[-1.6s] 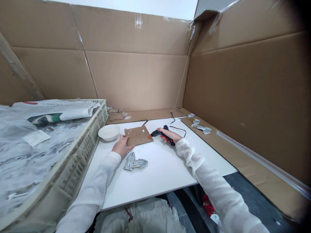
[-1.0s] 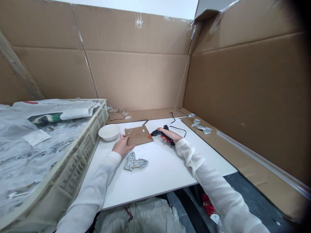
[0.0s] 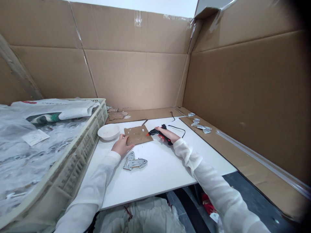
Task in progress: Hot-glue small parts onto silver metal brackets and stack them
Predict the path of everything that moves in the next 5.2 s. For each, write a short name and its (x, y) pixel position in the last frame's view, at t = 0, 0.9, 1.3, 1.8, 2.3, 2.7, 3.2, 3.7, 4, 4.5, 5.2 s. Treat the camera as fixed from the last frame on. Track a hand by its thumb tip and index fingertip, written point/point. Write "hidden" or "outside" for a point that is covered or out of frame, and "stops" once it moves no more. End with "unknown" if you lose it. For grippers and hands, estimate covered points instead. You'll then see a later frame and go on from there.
black hot glue gun with orange nozzle: (159, 132) (160, 134) (160, 134) (160, 134) (160, 134) (161, 134) (162, 134) (163, 134) (163, 134) (162, 133) (165, 124)
right hand: (155, 127)/(158, 134) (155, 130)/(159, 137) (155, 130)/(158, 137) (155, 130)/(159, 136) (156, 130)/(160, 137) (156, 129)/(161, 137) (157, 129)/(162, 136) (158, 129)/(163, 136) (158, 129)/(164, 136) (158, 128)/(161, 135) (165, 118)/(162, 129)

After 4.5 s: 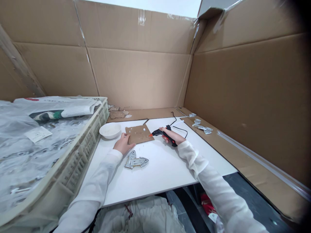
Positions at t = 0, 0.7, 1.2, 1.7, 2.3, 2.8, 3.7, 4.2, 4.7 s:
black hot glue gun with orange nozzle: (164, 133) (167, 124) (185, 100) (194, 119) (156, 122) (164, 116) (156, 120) stops
silver metal bracket: (140, 162) (140, 162) (140, 164) (125, 144) (143, 134) (152, 123) (145, 130) stops
left hand: (135, 143)/(131, 137) (135, 142)/(132, 133) (140, 165)/(142, 160) (127, 136)/(126, 140) (146, 132)/(143, 136) (112, 129)/(113, 129) (144, 128)/(142, 131) stops
right hand: (159, 128)/(162, 135) (167, 117)/(164, 129) (187, 90)/(181, 102) (194, 112)/(192, 124) (150, 126)/(150, 128) (156, 116)/(158, 118) (148, 123)/(150, 125) stops

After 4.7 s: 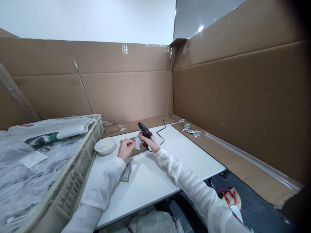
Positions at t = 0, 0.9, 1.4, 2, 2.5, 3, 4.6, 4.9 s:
black hot glue gun with orange nozzle: (145, 132) (146, 131) (140, 139) (140, 138) (146, 133) hidden (144, 134) (143, 135)
silver metal bracket: (138, 142) (132, 137) (127, 136) (128, 136) (122, 135) (130, 141) (130, 140) (132, 139)
left hand: (136, 142)/(135, 144) (133, 137)/(133, 141) (127, 137)/(127, 140) (128, 138)/(129, 140) (123, 137)/(123, 138) (128, 137)/(129, 137) (127, 137)/(127, 137) (129, 138)/(128, 139)
right hand: (139, 135)/(140, 137) (141, 132)/(140, 137) (136, 140)/(138, 144) (137, 139)/(139, 144) (142, 132)/(143, 139) unknown

